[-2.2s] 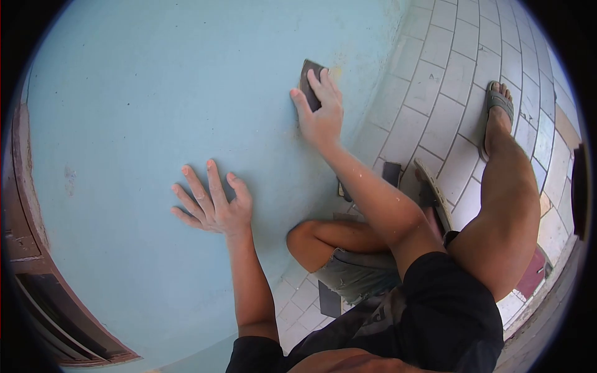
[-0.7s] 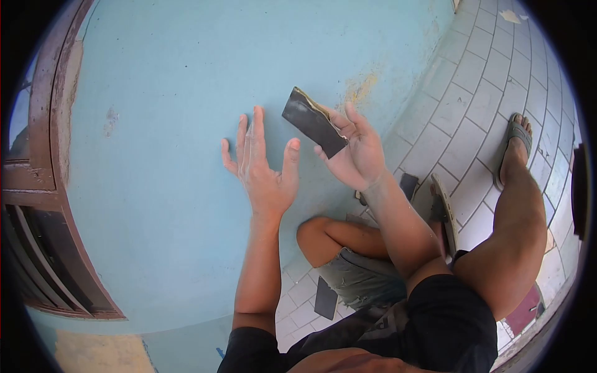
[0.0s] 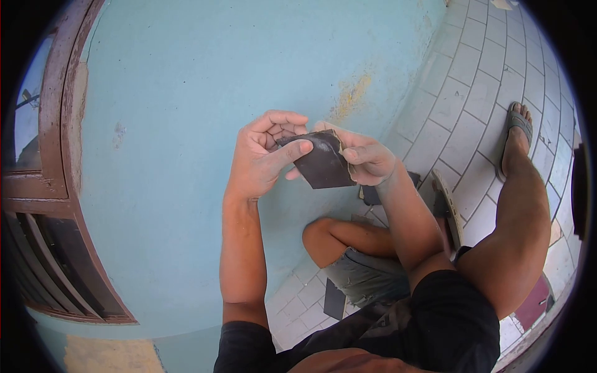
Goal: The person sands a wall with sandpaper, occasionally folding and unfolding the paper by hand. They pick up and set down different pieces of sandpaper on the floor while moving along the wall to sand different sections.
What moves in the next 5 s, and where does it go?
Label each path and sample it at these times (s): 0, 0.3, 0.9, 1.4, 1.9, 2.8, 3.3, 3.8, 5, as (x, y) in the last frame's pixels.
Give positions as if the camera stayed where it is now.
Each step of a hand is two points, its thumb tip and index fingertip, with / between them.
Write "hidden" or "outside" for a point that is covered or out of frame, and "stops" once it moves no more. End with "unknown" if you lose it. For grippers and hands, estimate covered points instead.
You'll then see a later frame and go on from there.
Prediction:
folded dark sandpaper sheet: (319, 159) (332, 136) (369, 83) (338, 118) (352, 98) (337, 95) (349, 79) (337, 103) (340, 99)
left hand: (307, 143)/(303, 120) (285, 143)/(271, 105) (221, 141)/(219, 133) (218, 142)/(215, 139) (219, 142)/(215, 141) (221, 147)/(217, 143) (224, 146)/(223, 142) (230, 148)/(227, 143) (237, 148)/(235, 142)
right hand: (346, 146)/(307, 143) (353, 112)/(322, 115) (365, 87)/(366, 91) (326, 125)/(336, 118) (339, 101)/(350, 89) (334, 99)/(337, 88) (336, 91)/(348, 78) (331, 107)/(339, 95) (329, 103)/(338, 89)

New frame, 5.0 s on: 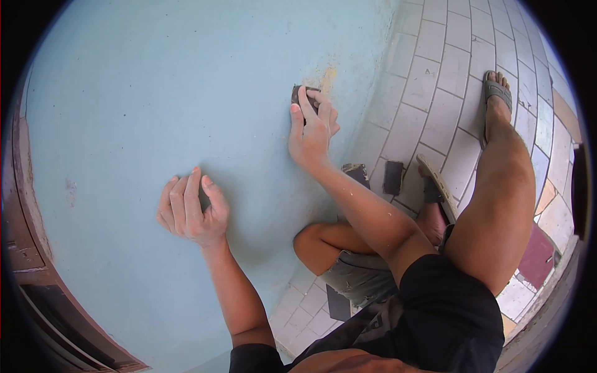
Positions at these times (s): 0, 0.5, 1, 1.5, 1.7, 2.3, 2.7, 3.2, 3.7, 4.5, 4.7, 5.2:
folded dark sandpaper sheet: (306, 98) (308, 96) (308, 76) (307, 97) (305, 101) (346, 57) (311, 106) (310, 117) (288, 121) (287, 170) (356, 85) (424, 70)
left hand: (200, 177)/(197, 170) (203, 173)/(201, 168) (209, 176)/(206, 170) (210, 173)/(208, 167) (216, 173)/(213, 167) (194, 218)/(182, 210) (203, 212)/(189, 203) (200, 217)/(189, 211) (252, 198)/(225, 186) (276, 195)/(266, 179) (335, 181)/(322, 171) (376, 183)/(350, 174)
right hand: (295, 105)/(302, 88) (298, 101)/(305, 86) (297, 97)/(305, 83) (296, 104)/(302, 89) (294, 112)/(300, 97) (323, 67)/(342, 57) (289, 117)/(322, 94) (296, 145)/(313, 116) (292, 141)/(300, 100) (299, 157)/(295, 142) (376, 55)/(364, 51) (448, 44)/(434, 34)

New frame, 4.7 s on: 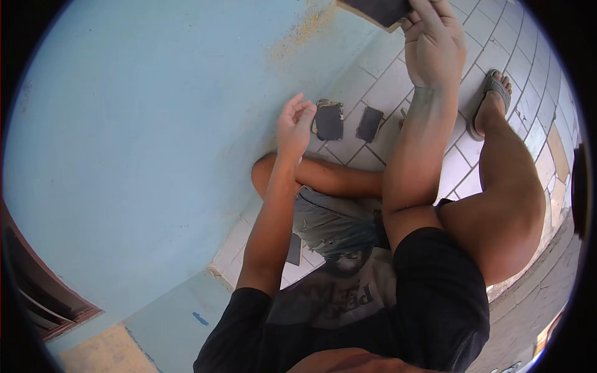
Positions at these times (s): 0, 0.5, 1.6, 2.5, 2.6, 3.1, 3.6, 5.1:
folded dark sandpaper sheet: (376, 9) (448, 27) (276, 97) (318, 52) (333, 34) outside outside (286, 34)
stack of worn sandpaper pieces: (328, 120) (329, 114) (273, 93) (332, 42) (346, 29) outside outside (288, 30)
left hand: (313, 109)/(300, 97) (352, 126)/(326, 110) (256, 102)/(265, 84) (233, 96)/(220, 83) (186, 108)/(155, 95) unknown
right hand: outside (481, 19)/(470, 6) (275, 86)/(295, 81) (320, 31)/(310, 29) (322, 20)/(321, 23) outside outside (271, 41)/(296, 16)

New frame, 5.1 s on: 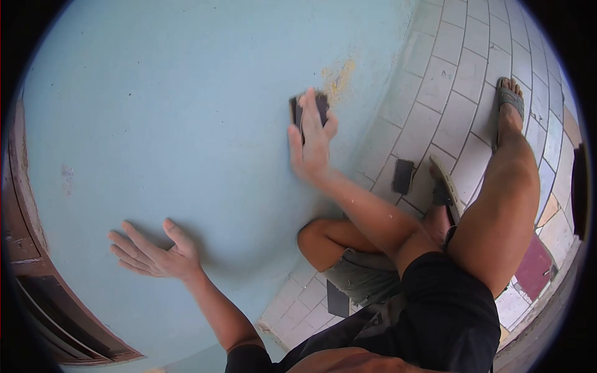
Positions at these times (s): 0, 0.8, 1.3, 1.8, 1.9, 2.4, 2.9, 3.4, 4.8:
folded dark sandpaper sheet: (309, 112) (272, 93) (242, 102) (220, 122) (238, 170) (318, 133) (329, 134) (324, 124) (369, 103)
stack of worn sandpaper pieces: (311, 112) (274, 93) (243, 102) (222, 122) (240, 170) (322, 134) (334, 134) (328, 124) (374, 104)
left hand: (165, 220)/(123, 223) (192, 238)/(155, 242) (218, 222)/(160, 235) (242, 225)/(177, 234) (245, 226)/(177, 233) (252, 235)/(186, 235) (254, 235)/(190, 234) (258, 234)/(192, 234) (319, 178)/(317, 133)
right hand: (297, 121)/(314, 91) (253, 120)/(264, 82) (226, 133)/(230, 97) (217, 149)/(217, 110) (239, 179)/(234, 148) (312, 128)/(329, 105) (331, 125)/(348, 113) (315, 122)/(333, 102) (377, 96)/(369, 96)

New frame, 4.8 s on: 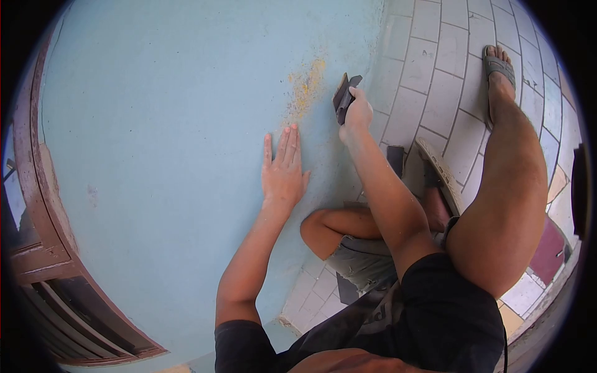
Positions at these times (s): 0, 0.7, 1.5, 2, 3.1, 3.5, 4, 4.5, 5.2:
folded dark sandpaper sheet: (344, 97) (295, 114) (296, 116) (285, 166) (254, 136) (242, 131) (127, 135) (111, 20) outside
stack of worn sandpaper pieces: (350, 97) (298, 114) (299, 116) (286, 165) (256, 136) (247, 130) (123, 130) (107, 16) outside
left hand: (305, 173)/(296, 133) (233, 235)/(183, 232) (245, 237)/(189, 231) (249, 233)/(191, 230) (295, 255)/(269, 267) (356, 261)/(344, 276) (362, 255)/(347, 271) (355, 262)/(335, 279) (240, 228)/(224, 246)
right hand: (351, 89)/(344, 90) (272, 135)/(291, 106) (281, 135)/(293, 111) (279, 162)/(284, 137) (251, 152)/(251, 110) (238, 149)/(235, 105) (111, 115)/(106, 115) outside/(97, 20) outside

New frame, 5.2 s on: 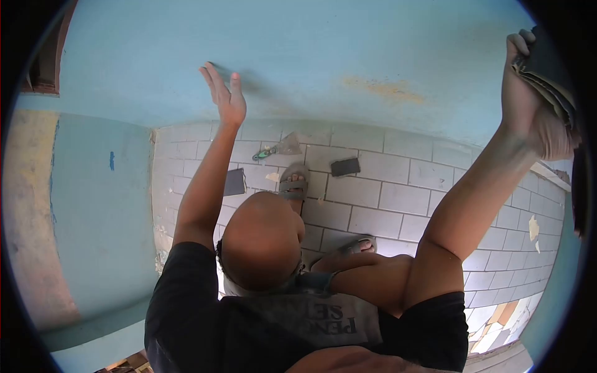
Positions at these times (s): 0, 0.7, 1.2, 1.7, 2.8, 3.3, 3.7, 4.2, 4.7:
folded dark sandpaper sheet: (548, 75) hidden hidden hidden hidden outside outside hidden outside
stack of worn sandpaper pieces: (546, 82) hidden hidden hidden hidden outside outside hidden outside
flat rectangular sandpaper sheet: (233, 183) (233, 183) (236, 184) (239, 186) (240, 171) (238, 161) stops
left hand: (238, 73)/(207, 65) (231, 162)/(207, 143) unknown

